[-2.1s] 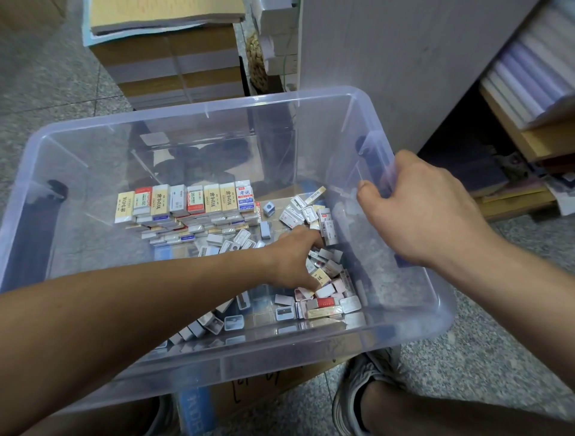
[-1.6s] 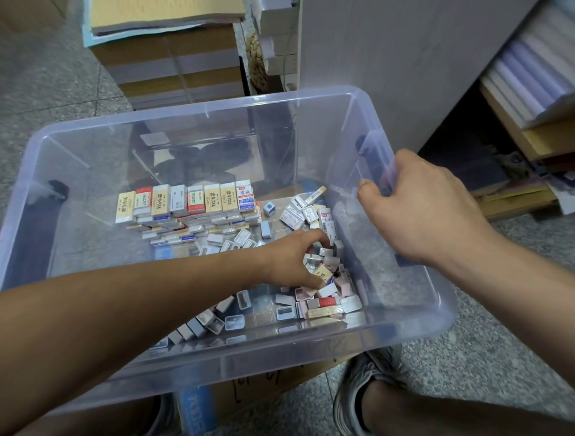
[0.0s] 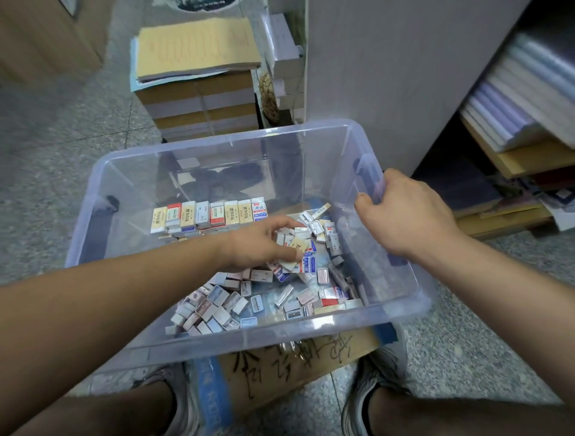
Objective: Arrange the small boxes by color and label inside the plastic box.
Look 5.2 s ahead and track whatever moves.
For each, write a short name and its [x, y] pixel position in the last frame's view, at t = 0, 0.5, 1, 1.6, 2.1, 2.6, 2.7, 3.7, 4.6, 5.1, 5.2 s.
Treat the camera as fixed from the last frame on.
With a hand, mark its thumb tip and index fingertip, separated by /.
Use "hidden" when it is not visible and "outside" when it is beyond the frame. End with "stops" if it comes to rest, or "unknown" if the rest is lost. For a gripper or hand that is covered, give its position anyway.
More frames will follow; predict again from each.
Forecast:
handful of small blue, white and cream boxes: [297, 252] [208, 245] [168, 252] [174, 254] [132, 221] [89, 199] [66, 194] [112, 206] [123, 209] [140, 226] [144, 225]
small blue and white box: hidden hidden hidden [211, 212] [249, 204] [224, 204] [211, 207] hidden [175, 211] stops
small blue and white box: hidden hidden hidden hidden hidden hidden hidden [131, 207] [209, 208] hidden hidden
left hand: [296, 258]/[305, 233] [211, 256]/[217, 217] [179, 260]/[182, 221] [175, 253]/[177, 224] [129, 217]/[133, 195] [80, 191]/[82, 173] [63, 188]/[58, 169] [117, 197]/[109, 173] [128, 201]/[125, 179] [145, 222]/[149, 193] [151, 222]/[152, 190]
right hand: [364, 191]/[381, 197] [343, 182]/[378, 168] [180, 229]/[182, 233] [205, 215]/[204, 220] [251, 200]/[251, 206] [221, 210]/[226, 208] [209, 214]/[213, 210] [149, 203]/[146, 192] [212, 218]/[223, 218] [150, 185]/[142, 197] [148, 193]/[147, 200]

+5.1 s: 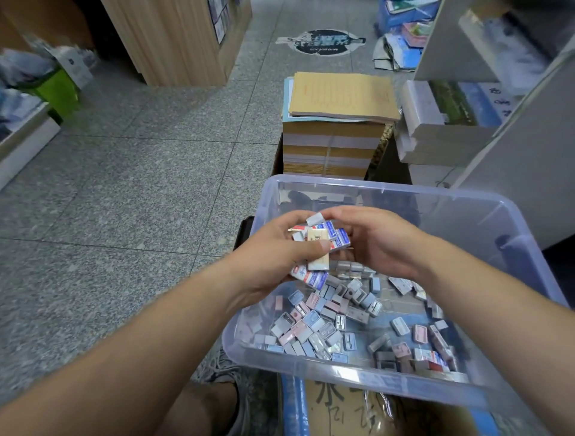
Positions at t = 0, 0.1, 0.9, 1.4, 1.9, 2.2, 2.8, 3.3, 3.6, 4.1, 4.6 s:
handful of small blue, white and cream boxes: [317, 250] [321, 250] [311, 248] [310, 249] [309, 253] [308, 251] [310, 254] [314, 260] [314, 258] [312, 256] [327, 264]
small white box: [315, 218] [320, 220] [342, 237] hidden hidden hidden hidden hidden hidden hidden hidden
small blue and white box: hidden hidden hidden [324, 233] [347, 234] [341, 240] hidden hidden hidden hidden hidden
small blue and white box: hidden hidden hidden hidden hidden hidden [323, 238] [367, 234] [354, 241] [349, 242] hidden
small cream box: hidden hidden hidden hidden hidden hidden hidden hidden [315, 250] [315, 248] [331, 257]
left hand: [327, 249]/[328, 223] [331, 251]/[333, 222] [320, 245]/[321, 231] [319, 247]/[321, 233] [318, 247]/[319, 238] [319, 245]/[319, 235] [320, 250]/[320, 237] [325, 254]/[320, 239] [324, 253]/[321, 240] [326, 250]/[321, 237] [345, 262]/[330, 244]
right hand: [328, 216]/[311, 223] [330, 224]/[316, 227] [341, 244]/[353, 248] [326, 219]/[319, 233] [352, 237]/[357, 237] [344, 249]/[349, 245] [326, 228]/[321, 236] [371, 248]/[374, 243] [354, 253]/[359, 249] [347, 239]/[360, 247] [337, 252]/[334, 255]

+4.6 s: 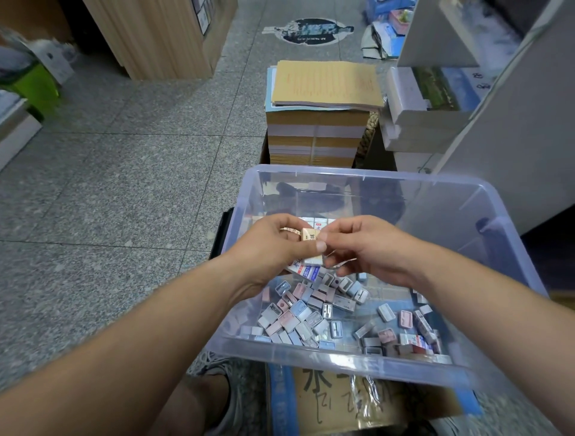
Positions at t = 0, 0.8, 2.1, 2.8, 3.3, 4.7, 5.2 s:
small cream box: [312, 245] [355, 233] hidden hidden hidden hidden hidden
small blue and white box: hidden hidden [317, 241] [346, 233] [357, 240] stops
small red and white box: hidden hidden hidden hidden hidden [422, 353] [409, 345]
left hand: [325, 250]/[311, 232] [315, 263]/[316, 238] [313, 235]/[309, 224] [268, 224]/[247, 200] [326, 250]/[318, 229] [429, 364]/[431, 339] [409, 357]/[428, 340]
right hand: [317, 240]/[315, 244] [363, 231]/[359, 233] [318, 247]/[317, 253] [340, 234]/[352, 241] [425, 243]/[441, 251] [509, 260]/[530, 289] [509, 262]/[525, 288]

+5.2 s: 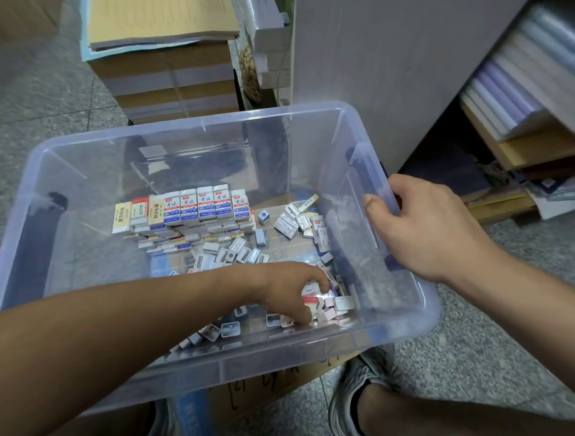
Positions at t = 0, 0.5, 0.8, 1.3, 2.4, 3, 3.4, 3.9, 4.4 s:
small cream box: [312, 311] [293, 301] [273, 262] [156, 259] hidden hidden hidden hidden hidden
small red and white box: [310, 300] [300, 287] [278, 246] [145, 230] [141, 207] [244, 192] [238, 195] stops
small white box: [311, 289] [292, 273] [263, 232] [95, 234] [98, 208] [128, 217] [124, 206] [119, 193] [126, 210]
left hand: [310, 314]/[329, 288] [295, 290]/[310, 277] [272, 253]/[284, 236] [133, 252]/[123, 222] [120, 227]/[110, 195] [118, 234]/[129, 206] [115, 216]/[106, 195] [24, 197]/[24, 191] outside/[3, 192]
right hand: [368, 192]/[390, 216] [367, 192]/[391, 216] [365, 191]/[396, 197] [155, 261]/[158, 252] [190, 171]/[197, 199] [240, 196]/[242, 196] [230, 185]/[243, 196] [118, 199]/[120, 196] [124, 217]/[139, 216]

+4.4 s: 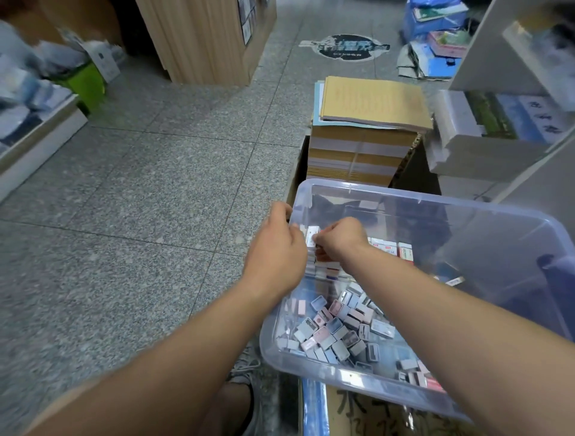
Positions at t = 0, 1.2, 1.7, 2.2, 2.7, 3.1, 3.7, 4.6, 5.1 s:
handful of small white boxes: hidden hidden [438, 306] [433, 326] [420, 334] [382, 329] [383, 343] [386, 347] [396, 331]
left hand: [296, 219]/[298, 210] [420, 303]/[451, 273] [438, 327]/[438, 290] [423, 336]/[427, 323] [423, 337]/[431, 325] [380, 333]/[393, 326] [378, 347]/[392, 338] [378, 367]/[397, 352] [400, 344]/[409, 333]
right hand: [312, 241]/[319, 244] [566, 275]/outside [565, 274]/outside [569, 274]/outside [569, 276]/outside [571, 278]/outside [570, 278]/outside [569, 277]/outside [569, 277]/outside

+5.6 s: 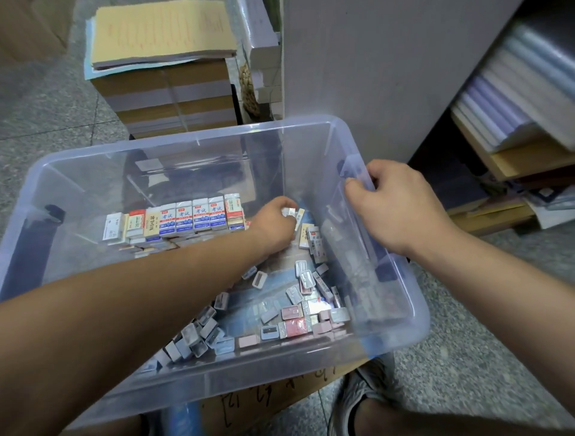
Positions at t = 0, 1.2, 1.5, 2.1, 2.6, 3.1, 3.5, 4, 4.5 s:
handful of small white boxes: [289, 214] [309, 237] [311, 235] [312, 239] [311, 241] [241, 251] [131, 311] [51, 282] outside
small cream box: [299, 218] [308, 220] [312, 224] [315, 231] [315, 234] [243, 217] [136, 263] [103, 206] [128, 220]
left hand: [289, 215]/[298, 208] [326, 260]/[312, 225] [323, 256]/[315, 228] [327, 260]/[320, 231] [321, 258]/[321, 229] [252, 251]/[264, 217] [140, 321]/[155, 239] [55, 279]/[69, 244] outside
right hand: [352, 176]/[371, 199] [352, 175]/[373, 198] [354, 177]/[373, 199] [353, 178]/[371, 199] [354, 178]/[374, 200] [347, 173]/[376, 184] [148, 266]/[147, 248] [99, 202]/[109, 199] [125, 217]/[140, 220]

